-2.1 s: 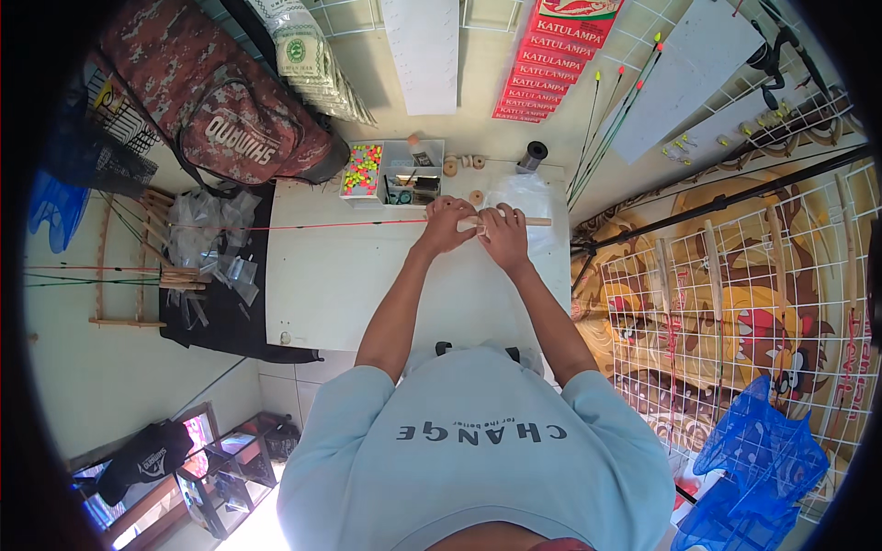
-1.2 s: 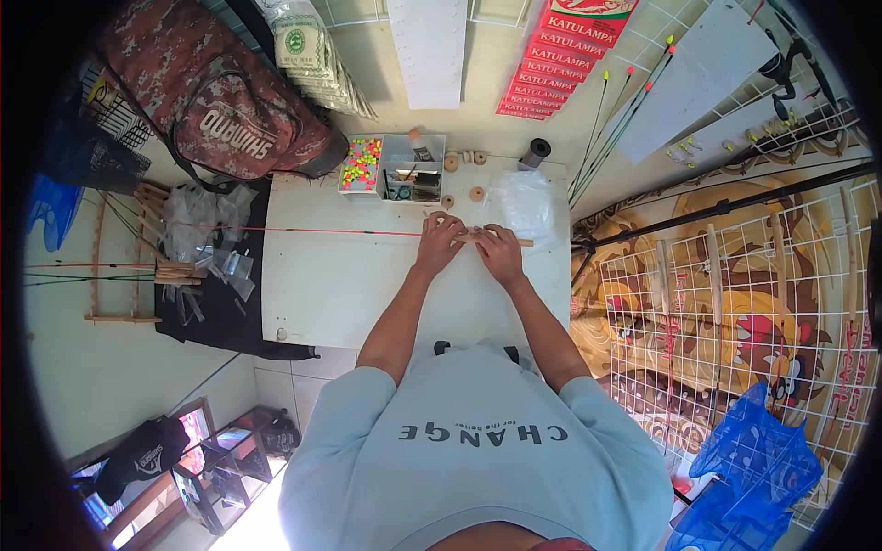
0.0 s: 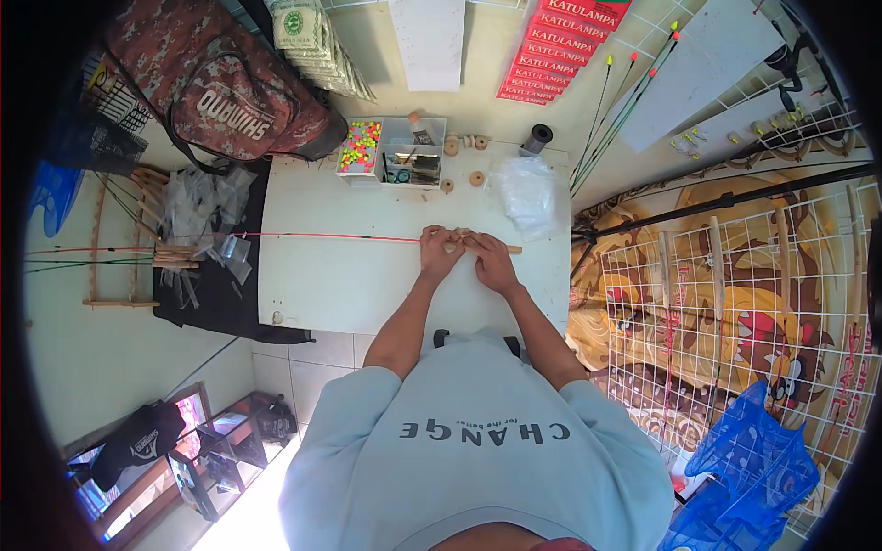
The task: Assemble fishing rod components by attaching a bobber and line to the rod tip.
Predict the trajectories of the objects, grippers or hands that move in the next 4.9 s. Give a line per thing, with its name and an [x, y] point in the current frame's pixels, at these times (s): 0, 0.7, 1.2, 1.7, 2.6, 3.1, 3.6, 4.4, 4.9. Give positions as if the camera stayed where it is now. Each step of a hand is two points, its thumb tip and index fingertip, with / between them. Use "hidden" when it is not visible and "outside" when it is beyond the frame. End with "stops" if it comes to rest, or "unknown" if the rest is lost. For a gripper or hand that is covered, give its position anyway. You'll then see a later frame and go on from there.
red fishing rod with wooden handle and spool: [342, 236] [341, 240] [340, 240] [339, 228] [384, 89] [403, 72] [469, 76] [480, 94] [509, 96]
left hand: [459, 246]/[457, 239] [457, 240]/[455, 235] [456, 245]/[456, 233] [449, 258]/[444, 253] [461, 226]/[457, 212] [473, 204]/[468, 196] [472, 213]/[469, 203] [473, 223]/[476, 214] [480, 216]/[482, 206]
right hand: [482, 261]/[464, 238] [476, 254]/[465, 232] [479, 252]/[471, 233] [489, 250]/[482, 240] [475, 238]/[475, 226] [480, 231]/[486, 221] [484, 229]/[486, 214] [486, 240]/[484, 229] [495, 231]/[486, 217]

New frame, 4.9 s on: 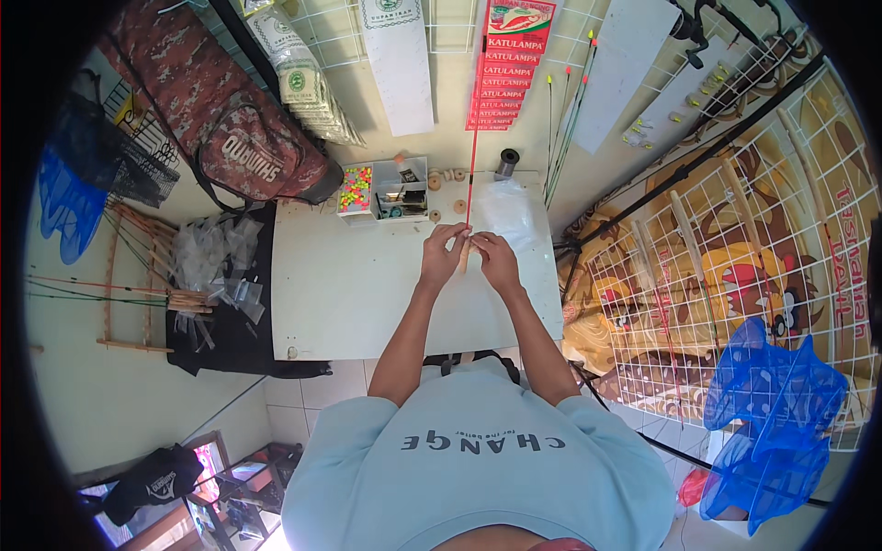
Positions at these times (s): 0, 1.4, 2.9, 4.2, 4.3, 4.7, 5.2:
red fishing rod with wooden handle and spool: [475, 127] [445, 129] [565, 117] [559, 105] [573, 107] [588, 120] [584, 149]
left hand: [467, 234]/[467, 225] [459, 240]/[460, 231] [530, 230]/[531, 220] [582, 182]/[580, 174] [582, 186]/[580, 179] [582, 201]/[581, 193] [582, 203]/[580, 197]
right hand: [483, 248]/[473, 236] [461, 252]/[462, 235] [531, 236]/[531, 225] [572, 230]/[576, 219] [574, 224]/[579, 211] [578, 212]/[582, 200] [577, 211]/[579, 204]

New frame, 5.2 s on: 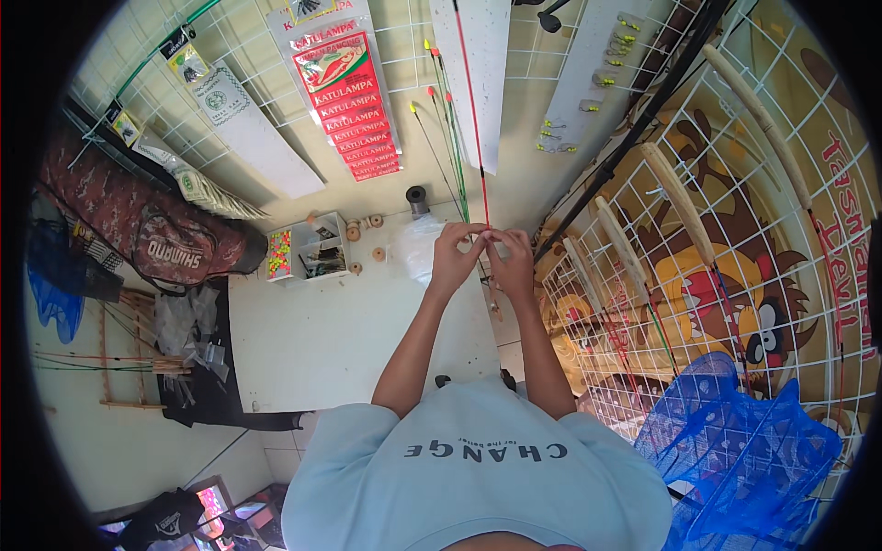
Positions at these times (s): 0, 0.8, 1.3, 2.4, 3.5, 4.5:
red fishing rod with wooden handle and spool: [482, 172] [475, 202] [480, 217] [485, 229] [475, 249] [469, 239]
left hand: [486, 235]/[485, 227] [480, 222]/[475, 212] [479, 221]/[477, 209] [485, 232]/[484, 225] [475, 240]/[475, 231] [455, 263]/[454, 249]
right hand: [487, 243]/[489, 234] [484, 247]/[488, 229] [484, 251]/[485, 241] [486, 246]/[486, 236] [478, 248]/[479, 239] [469, 258]/[470, 245]

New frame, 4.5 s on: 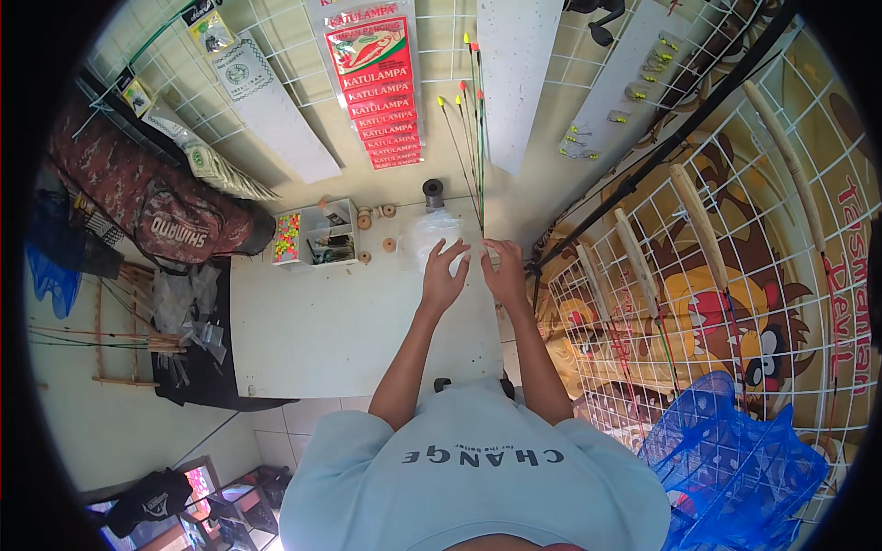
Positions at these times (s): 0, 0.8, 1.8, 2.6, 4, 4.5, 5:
left hand: [467, 260]/[468, 246] [388, 307]/[389, 300] [296, 327]/[298, 322] [184, 357]/[185, 352] [166, 342]/[165, 339] stops
right hand: [482, 256]/[484, 242] [408, 302]/[411, 291] [306, 328]/[302, 323] [193, 359]/[191, 355] [171, 346]/[167, 337] [170, 346]/[171, 339] [173, 341]/[167, 330]

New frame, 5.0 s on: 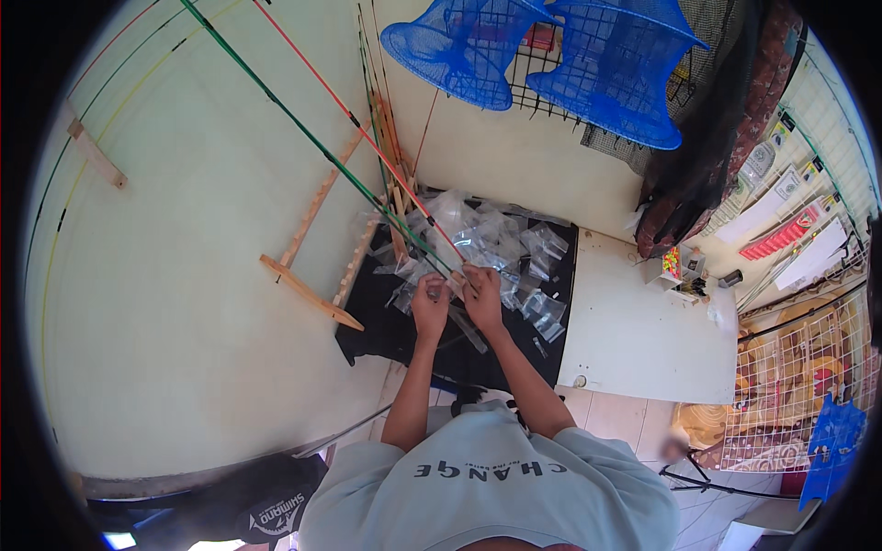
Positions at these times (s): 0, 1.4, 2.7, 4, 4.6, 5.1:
pale yellow fishing rod with wooden handle: hidden [408, 183] [401, 181] [429, 136] [514, 141] [528, 135]
left hand: [448, 284]/[438, 276] [449, 278]/[444, 268] [457, 276]/[448, 271] [457, 277]/[442, 266] [480, 293]/[474, 291] [539, 307]/[538, 301]
right hand: [467, 287]/[466, 270] [470, 273]/[469, 261] [470, 271]/[470, 255] [491, 277]/[487, 272] [517, 285]/[514, 275] [557, 300]/[556, 289]

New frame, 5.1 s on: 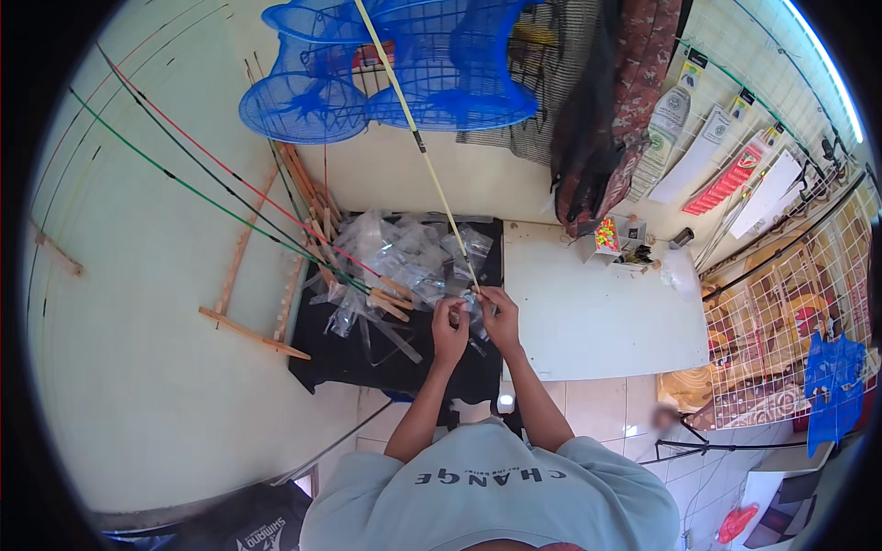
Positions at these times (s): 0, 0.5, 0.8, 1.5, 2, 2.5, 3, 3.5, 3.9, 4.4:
pale yellow fishing rod with wooden handle: [420, 143] [520, 127] [558, 132] [584, 146] [643, 171] [675, 179] [665, 170] [644, 157] stops
left hand: [464, 308]/[461, 303] [531, 301]/[530, 292] [559, 300]/[557, 291] [565, 304]/[564, 296] [603, 306]/[601, 300] [651, 300]/[649, 295] [646, 292]/[645, 286] [630, 283]/[628, 277] [628, 275]/[624, 266] [622, 276]/[619, 266]
right hand: [480, 298]/[476, 288] [541, 294]/[537, 282] [567, 290]/[565, 277] [572, 298]/[569, 292] [612, 300]/[610, 294] [658, 296]/[656, 289] [655, 287]/[653, 281] [637, 275]/[634, 270] [637, 266]/[633, 262] [633, 264]/[632, 256]

